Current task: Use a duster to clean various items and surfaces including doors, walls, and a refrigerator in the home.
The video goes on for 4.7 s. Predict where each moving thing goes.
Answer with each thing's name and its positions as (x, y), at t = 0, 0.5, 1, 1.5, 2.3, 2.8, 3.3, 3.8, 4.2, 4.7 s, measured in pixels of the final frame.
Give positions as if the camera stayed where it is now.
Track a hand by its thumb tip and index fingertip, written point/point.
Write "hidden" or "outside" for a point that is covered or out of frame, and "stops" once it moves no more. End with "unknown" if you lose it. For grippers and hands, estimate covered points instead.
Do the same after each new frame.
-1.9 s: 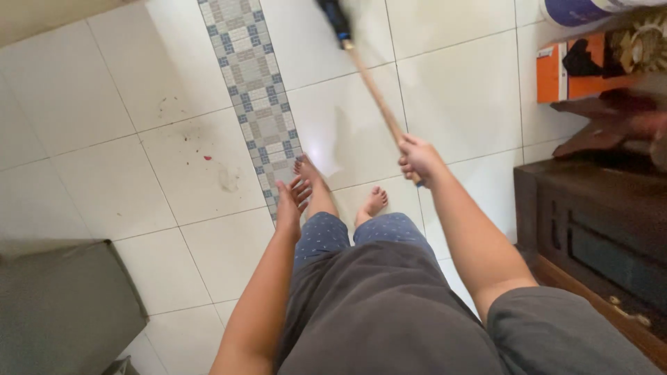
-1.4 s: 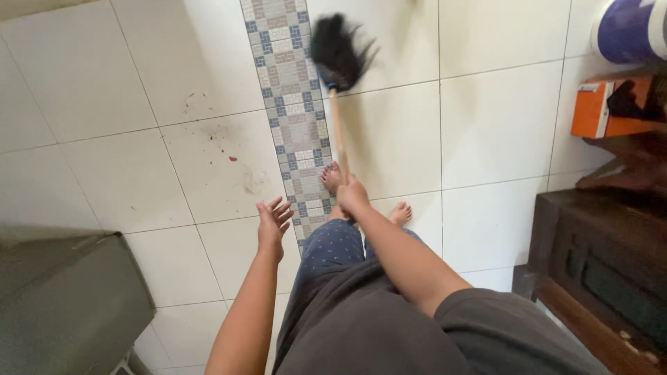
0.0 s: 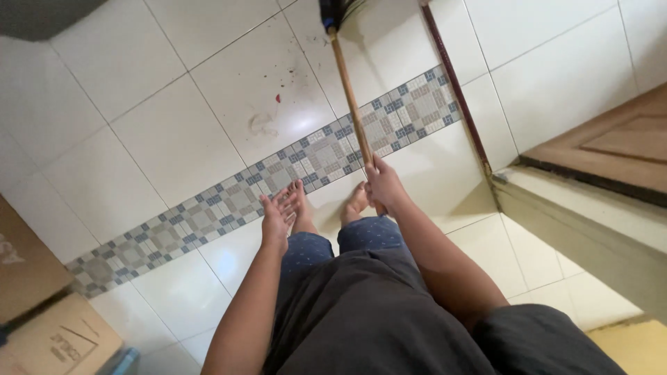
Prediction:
black-bristled broom with wooden handle: (340, 60) (249, 191) (243, 90) (162, 226) (116, 96) (45, 202) (56, 196) outside outside outside
left hand: (262, 194)/(288, 188) (221, 232)/(243, 219) (203, 226)/(229, 212) (133, 274)/(161, 255) (95, 217)/(128, 195) (57, 237)/(89, 215) (5, 288)/(38, 266) outside/(5, 246) outside outside
right hand: (367, 162)/(365, 157) (303, 215)/(300, 207) (289, 146)/(294, 136) (214, 239)/(217, 231) (176, 144)/(180, 140) (102, 208)/(110, 202) (99, 210)/(105, 199) (29, 142)/(28, 143) outside outside

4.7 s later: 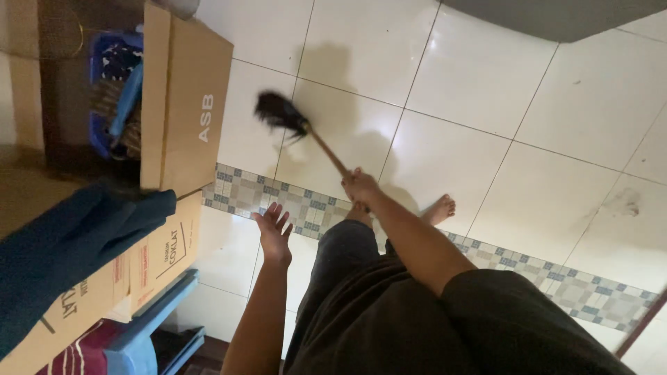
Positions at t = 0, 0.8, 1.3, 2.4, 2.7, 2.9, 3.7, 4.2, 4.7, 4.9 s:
black-bristled broom with wooden handle: (316, 138) (512, 98) (580, 128) outside outside outside outside outside outside outside
left hand: (256, 214)/(276, 203) (367, 149)/(380, 154) (517, 159)/(508, 168) outside/(653, 145) outside outside outside outside outside outside
right hand: (345, 187)/(348, 186) (479, 182)/(472, 178) (581, 198)/(565, 197) outside outside outside outside outside outside outside

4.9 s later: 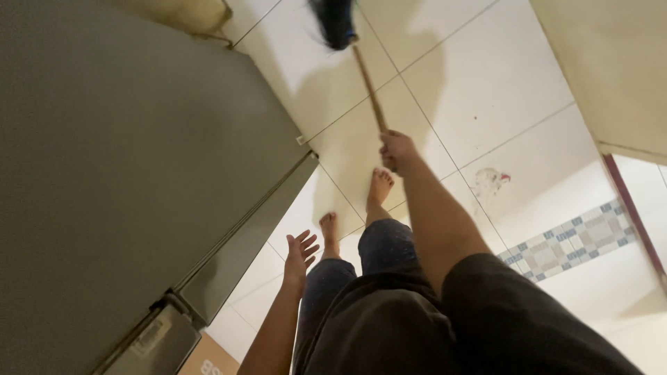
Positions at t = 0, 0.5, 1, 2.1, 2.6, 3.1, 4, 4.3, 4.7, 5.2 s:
black-bristled broom with wooden handle: (361, 63) (443, 113) (399, 275) outside outside (521, 281) (547, 315) (554, 271) (659, 352) (609, 287)
left hand: (289, 238)/(311, 233) (317, 223)/(337, 221) (302, 250)/(324, 242) outside/(447, 355) (481, 321)/(474, 310) (490, 259)/(478, 257) (530, 310)/(517, 299) (532, 332)/(520, 321) (532, 323)/(525, 313) (512, 258)/(504, 254)
right hand: (382, 135)/(382, 132) (414, 199)/(413, 202) (371, 310)/(372, 320) outside outside (466, 293)/(457, 293) (494, 327)/(493, 328) (513, 318)/(504, 314) outside (557, 299)/(547, 300)

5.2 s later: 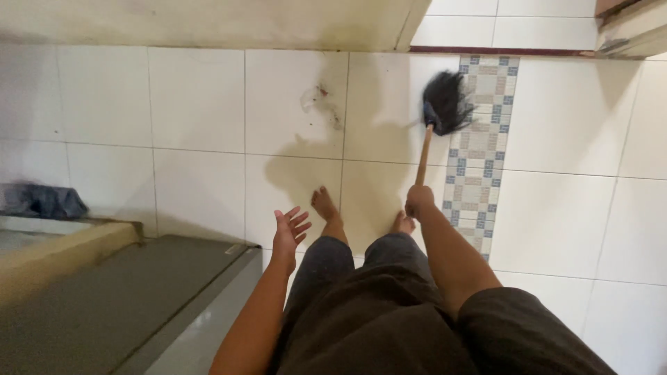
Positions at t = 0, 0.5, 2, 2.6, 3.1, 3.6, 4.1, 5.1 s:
black-bristled broom with wooden handle: (427, 139) (287, 103) (369, 99) (241, 86) (311, 253) (285, 108) (328, 199) (264, 183)
left hand: (277, 210)/(300, 205) (214, 190)/(243, 188) (234, 182)/(260, 170) (275, 237)/(291, 217) (312, 290)/(321, 263) (329, 260)/(335, 234) (331, 242)/(336, 219) (332, 259)/(333, 233)
right hand: (413, 181)/(410, 189) (319, 155)/(322, 161) (376, 156)/(381, 154) (316, 106)/(323, 111) (363, 224)/(366, 223) (336, 82)/(338, 79) (372, 140)/(368, 143) (341, 150)/(341, 148)

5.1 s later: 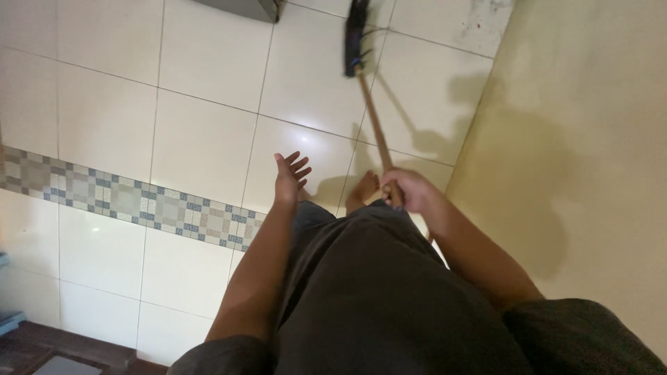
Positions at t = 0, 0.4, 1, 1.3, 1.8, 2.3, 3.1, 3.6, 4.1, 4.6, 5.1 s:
black-bristled broom with wooden handle: (365, 90) (263, 131) (324, 63) (168, 95) (252, 48) outside outside outside outside outside outside
left hand: (276, 154)/(298, 152) (214, 133)/(243, 134) (167, 95)/(201, 100) (111, 116)/(148, 115) (128, 130)/(161, 132) (247, 1)/(279, 16) outside outside outside outside outside
right hand: (381, 179)/(382, 178) (310, 177)/(316, 183) (325, 130)/(331, 133) (220, 139)/(229, 142) (294, 96)/(297, 101) (402, 36)/(409, 38) outside outside outside outside outside

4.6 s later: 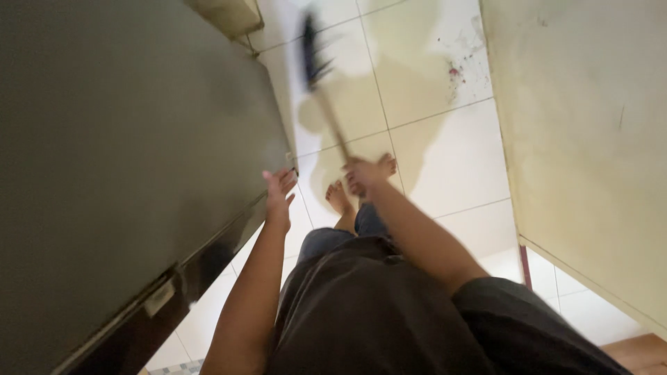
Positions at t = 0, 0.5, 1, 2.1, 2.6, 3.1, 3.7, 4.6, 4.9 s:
black-bristled broom with wooden handle: (324, 104) (368, 96) (420, 97) (432, 181) (393, 94) (436, 206) (369, 95) outside (445, 294)
left hand: (265, 172)/(287, 168) (262, 187)/(279, 187) (319, 156)/(335, 163) (325, 110)/(327, 130) (327, 107)/(330, 128) (318, 114)/(322, 134) (324, 106)/(326, 128) (439, 256)/(425, 262) (420, 239)/(407, 245)
right hand: (348, 166)/(347, 166) (388, 144)/(386, 145) (438, 171)/(430, 171) (373, 210)/(379, 211) (369, 166)/(375, 164) (396, 230)/(394, 231) (354, 151)/(350, 150) outside (395, 300)/(390, 299)

